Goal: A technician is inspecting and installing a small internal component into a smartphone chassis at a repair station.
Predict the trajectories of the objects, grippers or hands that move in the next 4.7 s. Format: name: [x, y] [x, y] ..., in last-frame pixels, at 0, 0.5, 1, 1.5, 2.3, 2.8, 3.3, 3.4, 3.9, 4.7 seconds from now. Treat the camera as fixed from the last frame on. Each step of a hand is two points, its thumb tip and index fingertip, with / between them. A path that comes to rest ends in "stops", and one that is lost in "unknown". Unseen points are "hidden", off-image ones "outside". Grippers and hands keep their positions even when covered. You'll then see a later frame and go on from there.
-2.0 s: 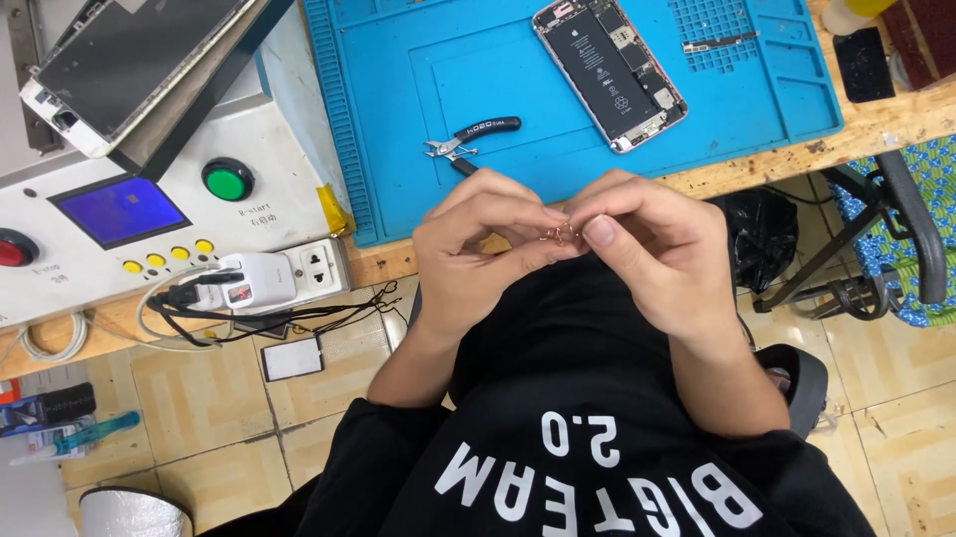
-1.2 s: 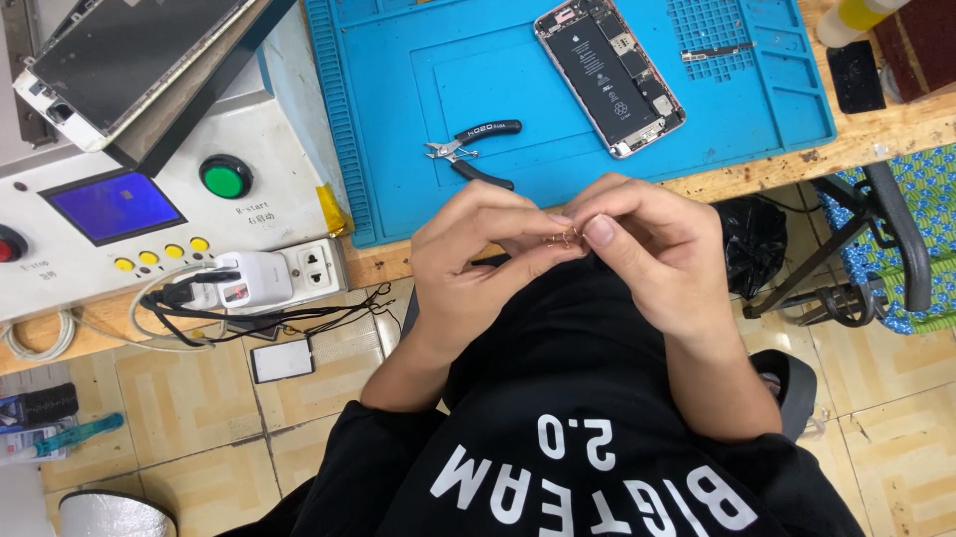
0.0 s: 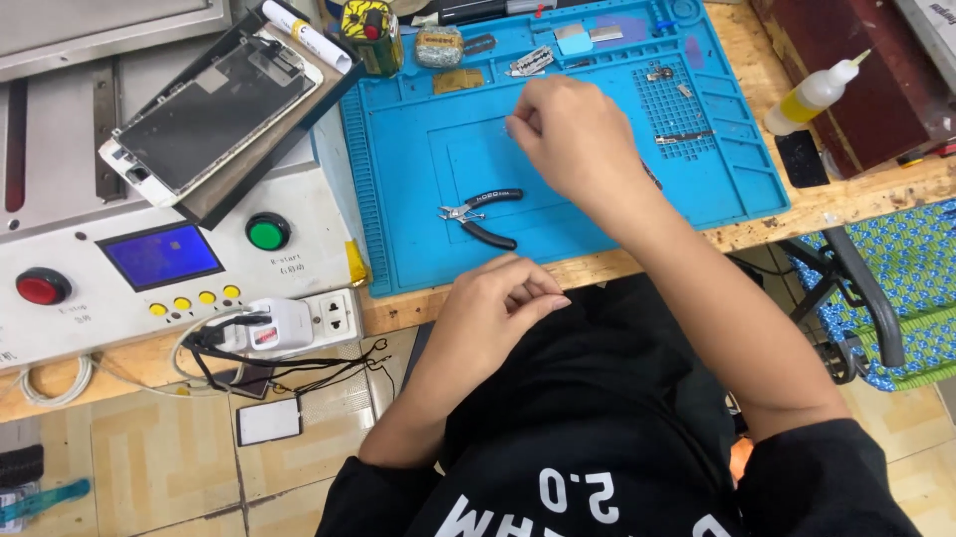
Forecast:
small copper-colored metal phone component: [526, 187] [495, 129] stops
left hand: [568, 302]/[558, 301] [556, 301]/[549, 298] [550, 301]/[546, 297] [553, 292]/[552, 296] [553, 327]/[557, 348] [508, 429]/[506, 422] [473, 447]/[461, 434] [457, 397]/[445, 385] [445, 393]/[432, 380] [450, 377]/[437, 362]
right hand: [515, 119]/[527, 129] [502, 114]/[521, 134] [495, 111]/[512, 120] [494, 100]/[526, 130] [766, 369]/[795, 350] [779, 358]/[793, 363] [767, 335]/[784, 345] [762, 339]/[779, 350] [762, 332]/[781, 339] [775, 301]/[782, 316]

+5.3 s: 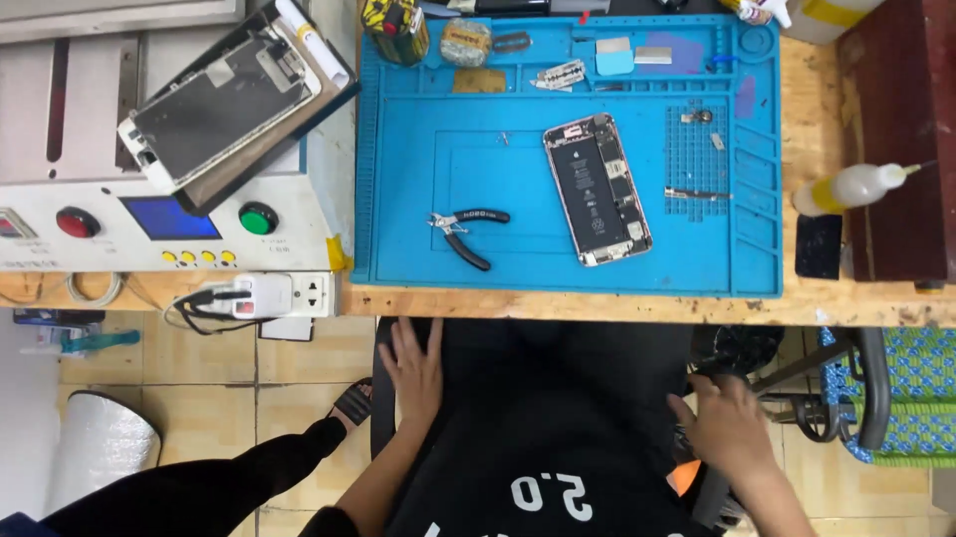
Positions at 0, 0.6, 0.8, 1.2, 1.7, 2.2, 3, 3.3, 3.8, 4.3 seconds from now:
small copper-colored metal phone component: [505, 137] [505, 137] [505, 137] [505, 137] hidden hidden [568, 193] [580, 206] [580, 211] [582, 202]
left hand: [429, 351]/[436, 317] [534, 463]/[554, 434] [555, 298]/[580, 266] [518, 76]/[524, 52] [494, 80]/[499, 52] [505, 63]/[503, 33] [609, 149]/[618, 116] [608, 170]/[603, 127] [603, 176]/[593, 131] [600, 165]/[590, 126]
right hand: [671, 399]/[689, 374] [521, 162]/[510, 140] [525, 159]/[516, 145] [533, 140]/[530, 144] [508, 155]/[508, 148] [533, 125]/[527, 118] [617, 147]/[602, 117] [617, 153]/[605, 128] [614, 164]/[605, 132] [609, 158]/[603, 128]

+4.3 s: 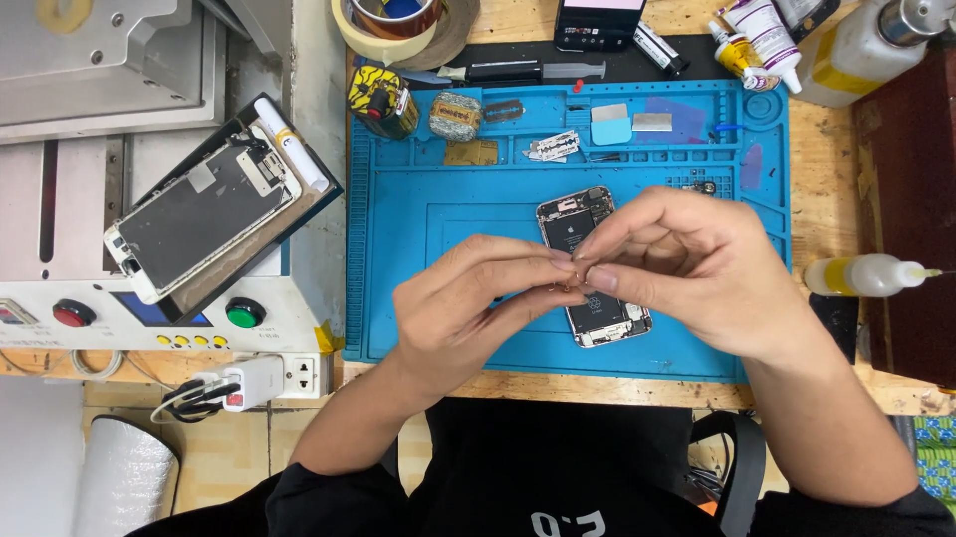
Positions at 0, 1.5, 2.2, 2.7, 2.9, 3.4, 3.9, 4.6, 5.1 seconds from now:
small copper-colored metal phone component: [577, 280] [577, 283] [577, 275] [573, 266] [574, 264] [571, 256] stops

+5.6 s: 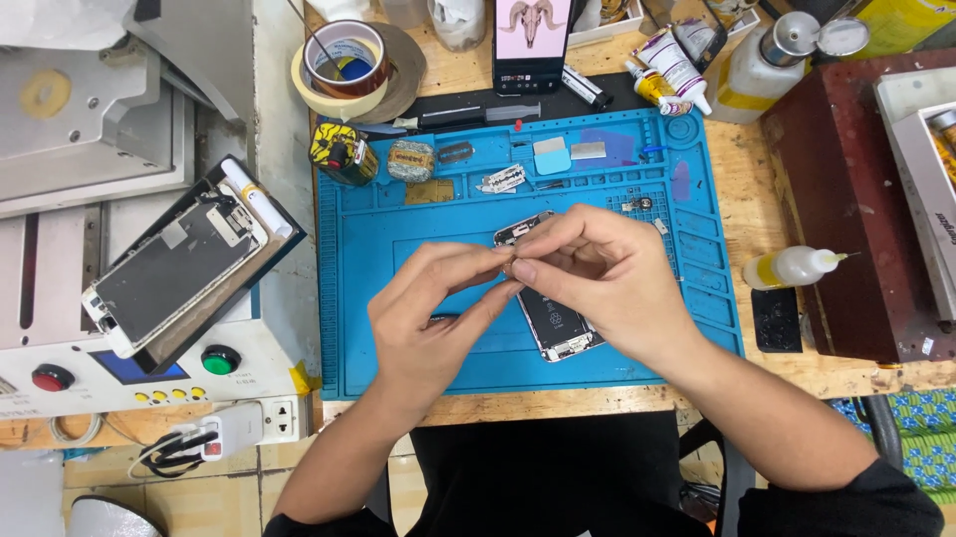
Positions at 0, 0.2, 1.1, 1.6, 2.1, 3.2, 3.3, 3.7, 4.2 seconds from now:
small copper-colored metal phone component: [508, 265] [509, 259] [557, 210] [552, 241] [563, 298] [562, 341] [564, 339] [553, 239] [548, 226]
left hand: [520, 286]/[504, 250] [515, 274]/[509, 248] [501, 205]/[503, 173] [546, 260]/[537, 220] [555, 322]/[543, 291] [554, 348]/[534, 342] [553, 341]/[540, 335] [548, 262]/[543, 226] [546, 240]/[517, 191]
right hand: [517, 273]/[524, 257] [519, 266]/[518, 251] [570, 220]/[561, 214] [583, 230]/[572, 196] [576, 293]/[568, 278] [572, 329]/[570, 321] [575, 328]/[571, 317] [560, 244]/[554, 228] [560, 228]/[548, 211]

